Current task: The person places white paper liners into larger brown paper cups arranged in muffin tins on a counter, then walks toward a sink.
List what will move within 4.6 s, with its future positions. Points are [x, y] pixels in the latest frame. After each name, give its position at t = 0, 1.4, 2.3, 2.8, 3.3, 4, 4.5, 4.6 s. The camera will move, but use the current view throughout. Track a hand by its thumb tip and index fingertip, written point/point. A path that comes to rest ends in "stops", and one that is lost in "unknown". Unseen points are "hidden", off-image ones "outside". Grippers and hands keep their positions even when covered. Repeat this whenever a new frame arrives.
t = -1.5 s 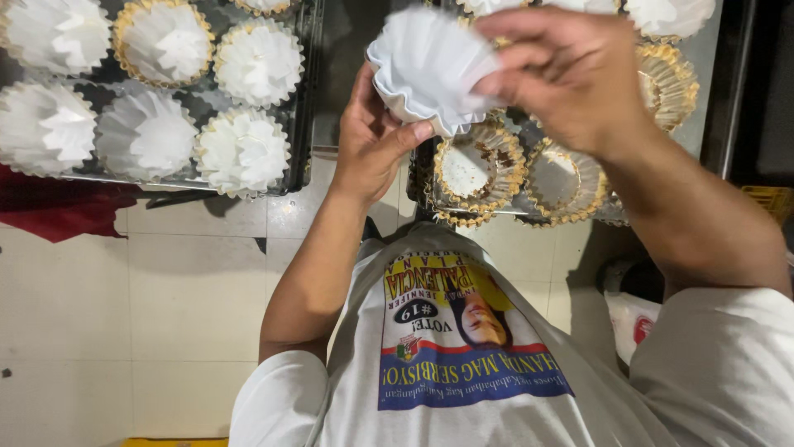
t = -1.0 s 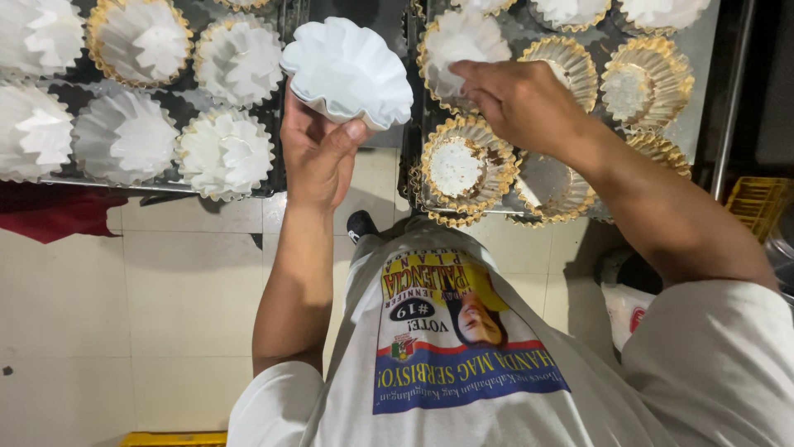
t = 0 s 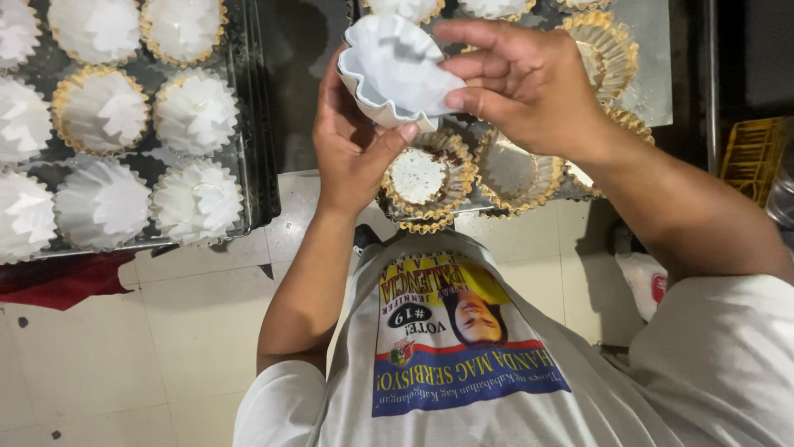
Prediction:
stack of white paper liners: [387, 75] [366, 85] [412, 94] [407, 86] [372, 90] [392, 117] [390, 113] [409, 119]
white paper liner: [419, 77] [489, 74] [501, 71] stops
white paper liner: hidden hidden [451, 91] [519, 71] [571, 56] [546, 53] stops
white paper liner: hidden hidden hidden hidden hidden [400, 109] [492, 110] [497, 108]
left hand: [409, 128]/[353, 55] [375, 150]/[329, 67] [431, 149]/[390, 67] [417, 149]/[383, 66] [388, 154]/[342, 76] [412, 163]/[352, 86] [411, 166]/[363, 90] [430, 174]/[383, 90]
right hand: [459, 100]/[450, 38] [494, 117]/[483, 110] [490, 92]/[493, 78] unknown

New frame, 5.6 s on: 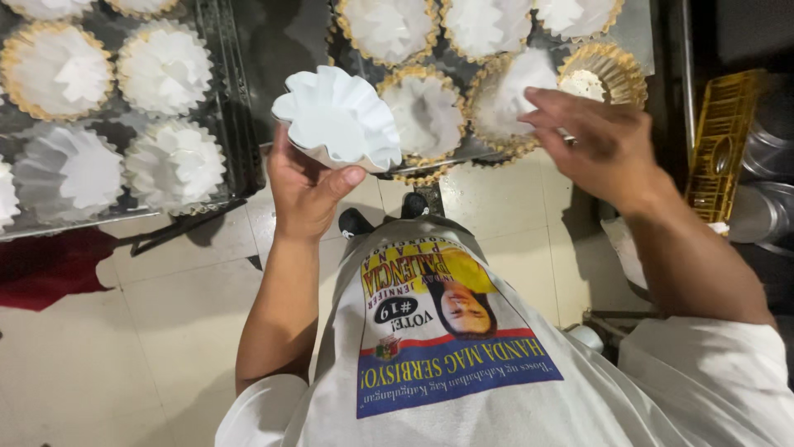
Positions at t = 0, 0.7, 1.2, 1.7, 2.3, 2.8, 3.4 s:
stack of white paper liners: [336, 119] [258, 151] [234, 225] [283, 255] [268, 273] [85, 372] outside
metal tray of fluted cups: [486, 60] [486, 60] [486, 60] [486, 60] [403, 66] [306, 82] [133, 122]
white paper liner: [388, 22] [388, 22] [388, 22] [388, 22] [289, 59] [128, 66] hidden
white paper liner: [486, 21] [486, 21] [486, 21] [486, 21] [400, 55] [283, 47] [113, 81]
white paper liner: [577, 12] [577, 12] [577, 12] [577, 12] [485, 43] [340, 92] [174, 69]
white paper liner: [419, 114] [419, 114] [419, 114] [419, 114] [323, 159] [152, 189] outside
white paper liner: [517, 93] [459, 111] [459, 111] [459, 111] [417, 157] [252, 226] [102, 185]
white paper liner: hidden [573, 53] [524, 100] [524, 100] [509, 149] [344, 262] [214, 183]
left hand: [353, 171]/[315, 101] [275, 213]/[235, 147] [222, 274]/[229, 209] [266, 293]/[276, 221] [249, 314]/[274, 241] [65, 416]/[81, 298] outside
right hand: [532, 118]/[530, 100] [616, 92]/[610, 65] [501, 163]/[490, 126] outside/[592, 6] [536, 27]/[532, 13] [485, 15]/outside [302, 47]/[285, 29]

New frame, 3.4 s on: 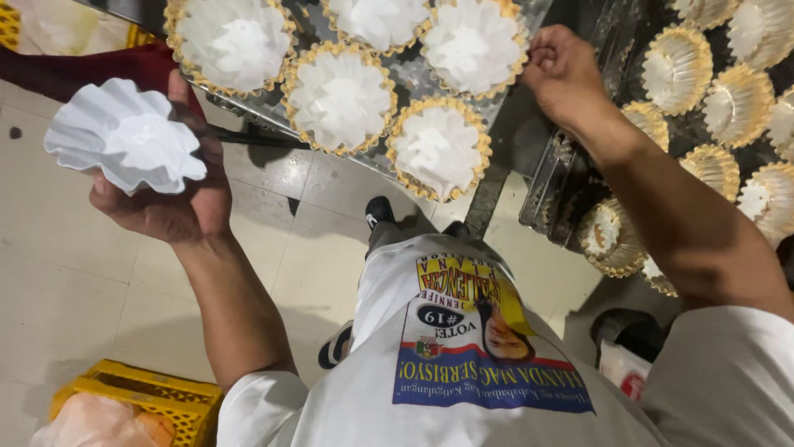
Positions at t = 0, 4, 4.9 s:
stack of white paper liners: [124, 137] [483, 39] [446, 118]
metal tray of fluted cups: [366, 56] outside outside
white paper liner: [378, 16] outside outside
white paper liner: [473, 43] outside outside
white paper liner: [232, 40] outside outside
white paper liner: [339, 97] [268, 3] [268, 3]
white paper liner: [437, 149] [365, 56] [365, 56]
white paper liner: hidden outside [550, 38]
left hand: [88, 171]/[113, 93] [450, 85]/[481, 17] [437, 126]/[477, 57]
right hand: [528, 72]/[527, 51] outside [533, 58]/outside

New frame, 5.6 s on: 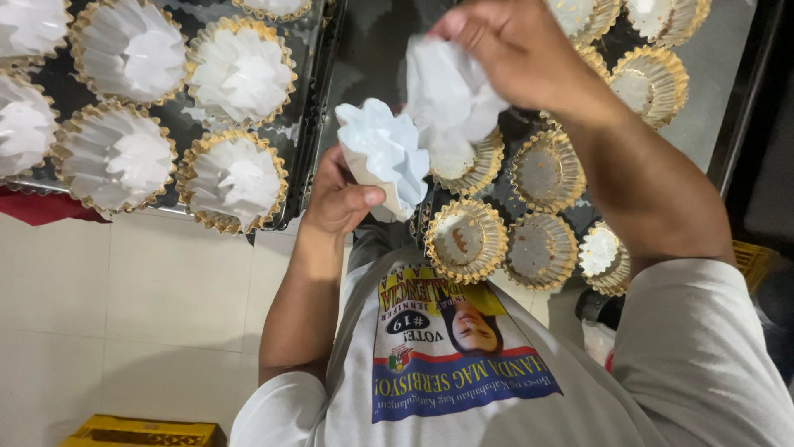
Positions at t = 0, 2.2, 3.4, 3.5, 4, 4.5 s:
stack of white paper liners: [383, 158] [373, 155] [377, 136] [371, 142] [342, 173] [339, 208]
white paper liner: [449, 97] hidden hidden hidden outside outside
left hand: [379, 194]/[393, 123] [343, 187]/[358, 127] [334, 159]/[390, 100] [330, 165]/[385, 103] [303, 200]/[350, 128] [292, 234]/[343, 153]
right hand: [445, 35]/[439, 50] [388, 109]/[407, 95] unknown

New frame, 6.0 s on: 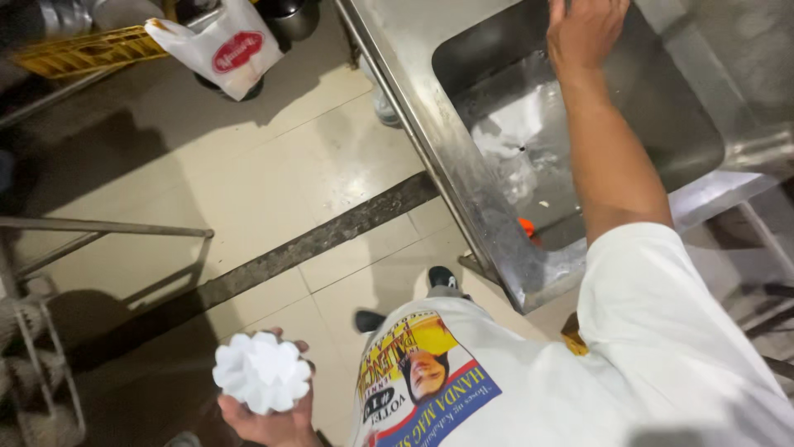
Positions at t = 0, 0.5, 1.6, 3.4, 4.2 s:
stack of white paper liners: [262, 371] [287, 343] [302, 315] [25, 277] [45, 274]
left hand: [220, 396]/[247, 336] [240, 364]/[268, 303] [276, 349]/[288, 291] outside [34, 300]/[11, 260]

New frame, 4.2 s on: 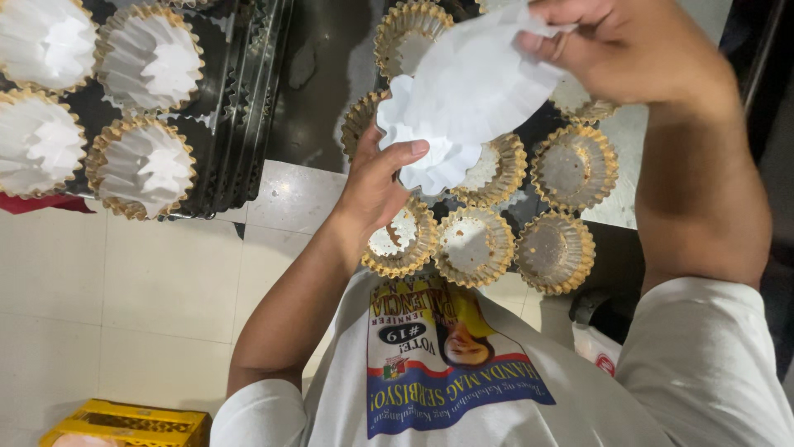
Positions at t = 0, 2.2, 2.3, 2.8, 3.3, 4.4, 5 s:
stack of white paper liners: [426, 139] [420, 146] [417, 154] [400, 158] [393, 142] [394, 147] [372, 149]
white paper liner: [486, 77] outside stops
white paper liner: hidden [458, 119] [498, 84] [568, 29] outside [638, 19] [638, 19]
white paper liner: hidden hidden hidden hidden hidden [455, 76] [462, 46]
left hand: [419, 147]/[416, 99] [402, 144]/[388, 106] [405, 149]/[395, 111] [388, 153]/[378, 114] [348, 166]/[374, 116] [369, 163]/[384, 106] [337, 198]/[350, 96]
right hand: [533, 45]/[526, 38] [454, 87]/[465, 70] [502, 47]/[506, 39] unknown

